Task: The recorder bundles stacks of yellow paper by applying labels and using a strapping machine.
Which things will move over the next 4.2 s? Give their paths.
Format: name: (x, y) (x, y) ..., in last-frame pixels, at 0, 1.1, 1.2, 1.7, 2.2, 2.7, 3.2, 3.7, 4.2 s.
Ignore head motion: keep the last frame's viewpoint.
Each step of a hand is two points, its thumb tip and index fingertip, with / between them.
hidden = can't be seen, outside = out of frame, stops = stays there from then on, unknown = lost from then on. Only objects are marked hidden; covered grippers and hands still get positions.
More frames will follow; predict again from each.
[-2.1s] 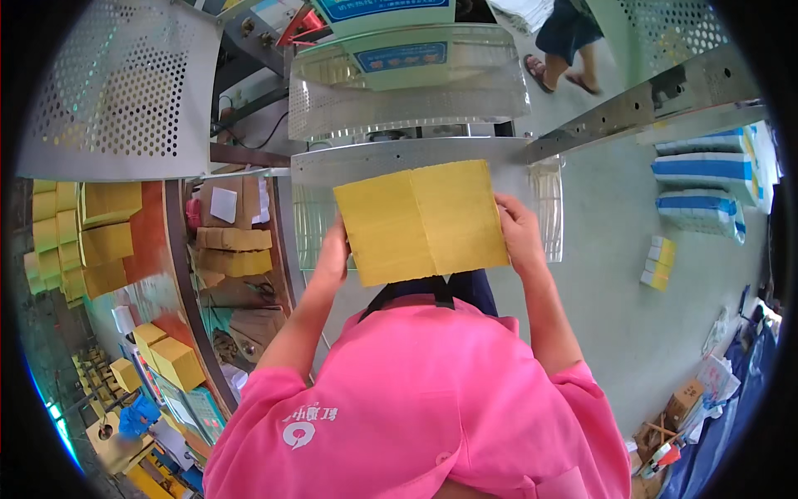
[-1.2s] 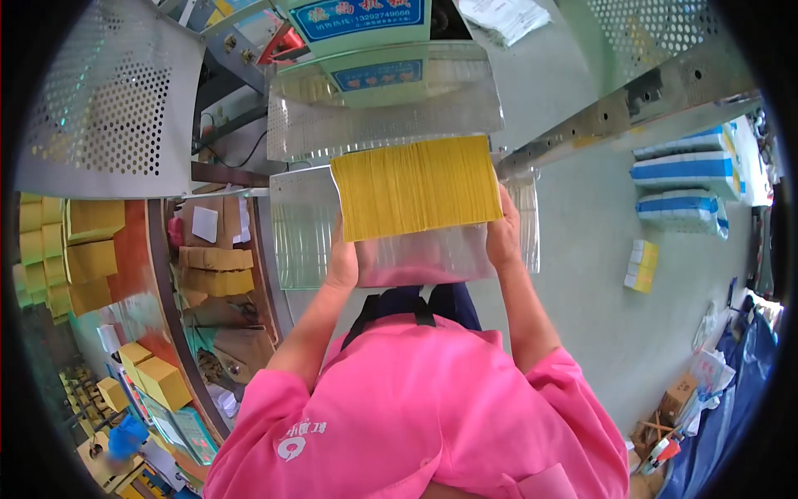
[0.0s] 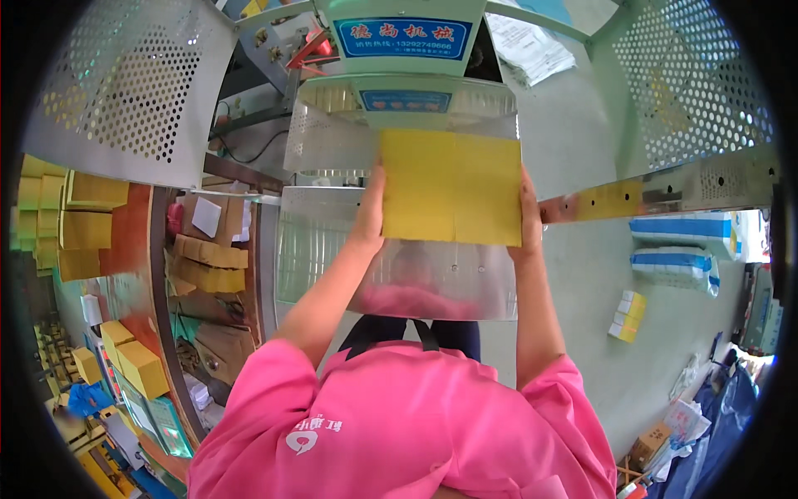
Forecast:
yellow paper stack: (451, 187) (452, 181) (450, 180) (448, 177) (412, 220) (405, 254) (380, 240) (499, 344) (595, 371)
left hand: (377, 169)/(397, 158) (397, 169)/(407, 167) (399, 169)/(410, 170) (400, 166)/(412, 165) (361, 217)/(372, 218) (340, 244)/(343, 250) (339, 214)/(352, 213) (519, 311)/(519, 313) (621, 345)/(616, 352)
right hand: (523, 186)/(509, 163) (522, 179)/(505, 168) (521, 179)/(501, 170) (506, 180)/(483, 175) (479, 218)/(467, 217) (469, 272)/(467, 285) (454, 255)/(445, 255) (548, 369)/(542, 357) (614, 399)/(610, 391)

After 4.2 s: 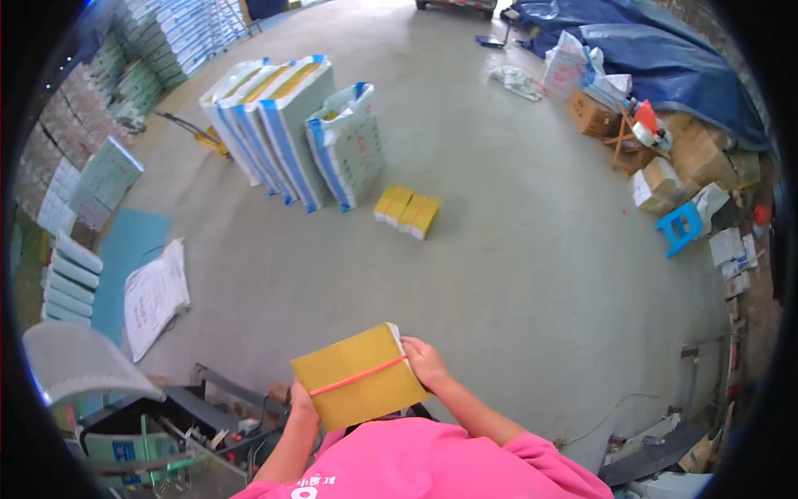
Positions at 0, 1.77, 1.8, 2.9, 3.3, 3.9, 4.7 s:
yellow paper stack: (358, 375) (451, 233) (453, 234) (444, 228) (444, 228) hidden hidden
left hand: (303, 365)/(323, 360) (405, 245)/(410, 252) (405, 242)/(410, 248) (365, 300)/(366, 310) (396, 356)/(404, 361) (509, 387)/(510, 385) outside
right hand: (406, 344)/(403, 339) (465, 217)/(464, 224) (468, 219)/(467, 228) (472, 245)/(468, 239) (452, 268)/(444, 270) (377, 360)/(377, 362) outside

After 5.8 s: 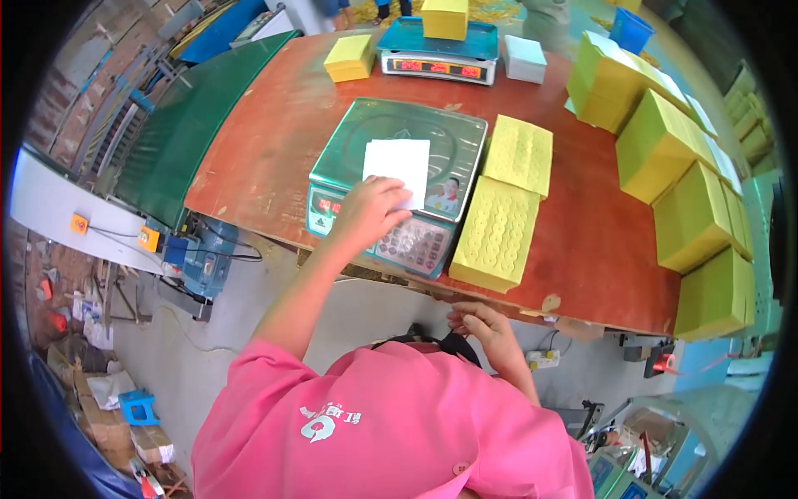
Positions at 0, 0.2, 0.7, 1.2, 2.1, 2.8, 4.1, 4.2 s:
white paper label: hidden hidden hidden hidden (392, 164) (402, 174) (372, 150) (355, 149)
small pile of white paper slips: (397, 172) (399, 167) (383, 164) (388, 157) (391, 144) stops
left hand: (405, 213)/(407, 191) (378, 198)/(379, 195) (374, 157)/(391, 170) (390, 152)/(391, 164) (388, 154)/(390, 149) (388, 163)/(391, 153) (366, 165)/(372, 155) (344, 157)/(342, 129)
right hand: (467, 319)/(455, 310) (454, 297)/(437, 285) (406, 178)/(403, 164) (403, 182)/(402, 166) (399, 186)/(401, 167) (415, 172)/(420, 154) (392, 169)/(406, 167) (402, 159)/(412, 161)

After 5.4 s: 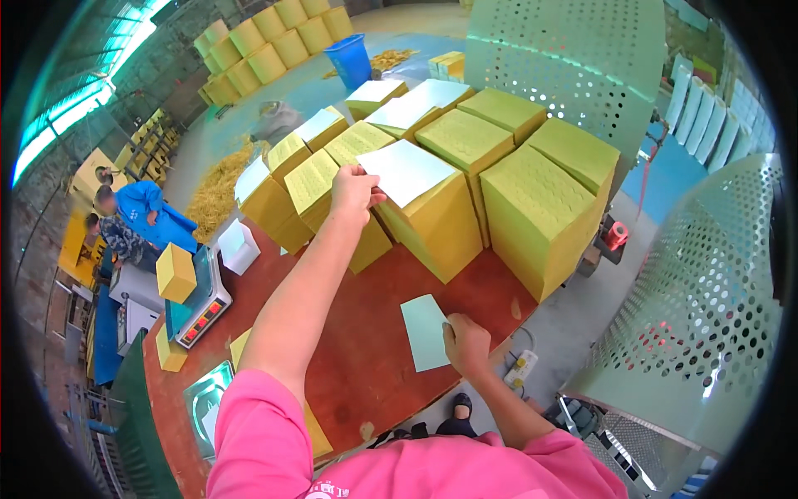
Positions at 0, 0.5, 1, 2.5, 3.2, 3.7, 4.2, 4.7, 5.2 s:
yellow paper stack: (430, 215) (430, 215) (431, 220) (398, 380) outside outside stops
white paper label: (407, 171) (405, 177) (419, 185) (395, 343) (560, 493) (576, 483) (602, 483) hidden hidden
white paper label: (425, 332) (424, 334) (423, 335) (463, 399) outside outside outside hidden hidden
left hand: (377, 177)/(368, 171) (376, 184)/(360, 176) (421, 159)/(427, 149) (387, 356)/(367, 301) outside/(575, 472) (582, 484)/(590, 467) (595, 497)/(593, 487) stops
right hand: (448, 326)/(451, 325) (446, 328)/(450, 328) (447, 329)/(450, 329) (457, 404)/(453, 398) outside outside outside outside outside

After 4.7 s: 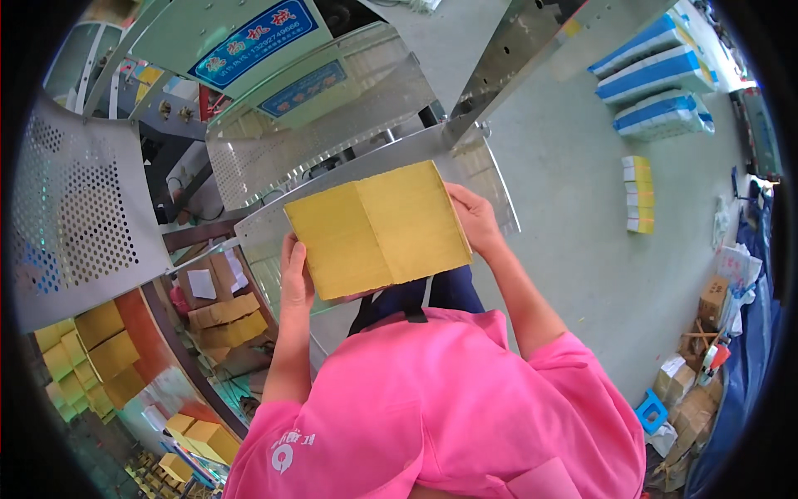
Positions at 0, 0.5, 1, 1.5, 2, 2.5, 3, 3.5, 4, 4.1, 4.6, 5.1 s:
yellow paper stack: (379, 230) (370, 231) (376, 231) (375, 230) (349, 180) (388, 153) (379, 152) (397, 140) (386, 148) (386, 147) (368, 220) (362, 219)
left hand: (300, 243)/(307, 231) (296, 245)/(304, 232) (284, 220)/(299, 201) (301, 226)/(317, 224) (303, 243)/(300, 225) (326, 214)/(332, 196) (311, 199)/(320, 170) (315, 200)/(323, 177) (310, 187)/(316, 167) (316, 186)/(322, 167) (280, 241)/(313, 232) (278, 246)/(306, 236)
right hand: (449, 199)/(437, 188) (449, 203)/(439, 187) (454, 204)/(443, 188) (447, 206)/(436, 194) (439, 177)/(418, 155) (491, 177)/(481, 159) (394, 151)/(381, 103) (304, 185)/(286, 137) (482, 174)/(485, 150) (461, 170)/(464, 150) (430, 184)/(424, 183) (422, 184)/(412, 174)

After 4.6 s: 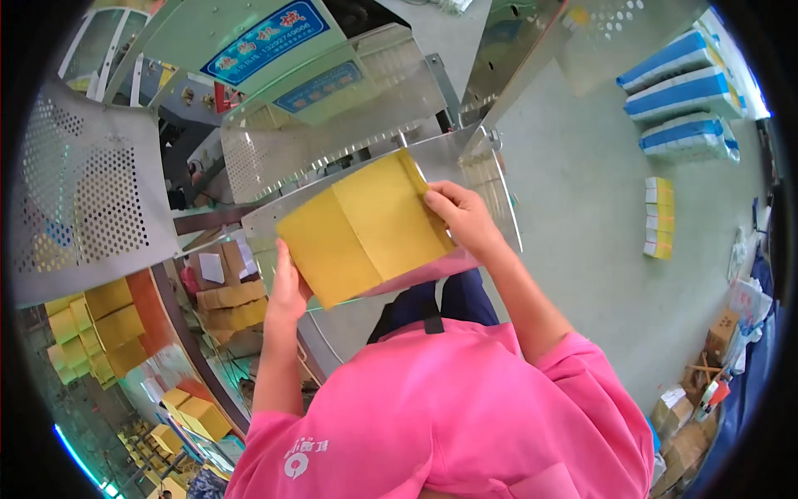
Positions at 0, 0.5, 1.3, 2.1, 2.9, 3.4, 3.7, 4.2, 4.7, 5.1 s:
yellow paper stack: (365, 227) (360, 226) (365, 158) (367, 152) (372, 149) (357, 225) (359, 229) (369, 241) (391, 256) (575, 323)
white paper label: (421, 178) (411, 169) hidden hidden hidden hidden hidden hidden (444, 220) hidden
left hand: (280, 240)/(314, 233) (278, 245)/(307, 236) (293, 174)/(317, 160) (312, 170)/(319, 152) (318, 165)/(333, 156) (301, 248)/(311, 241) (305, 251)/(302, 247) (311, 258)/(310, 261) (332, 252)/(348, 246) (558, 287)/(557, 282)
right hand: (428, 197)/(423, 194) (422, 195)/(413, 184) (435, 129)/(422, 117) (434, 122)/(422, 113) (438, 123)/(446, 117) (425, 190)/(419, 182) (419, 192)/(417, 188) (436, 219)/(434, 212) (455, 227)/(447, 220) (607, 328)/(603, 315)

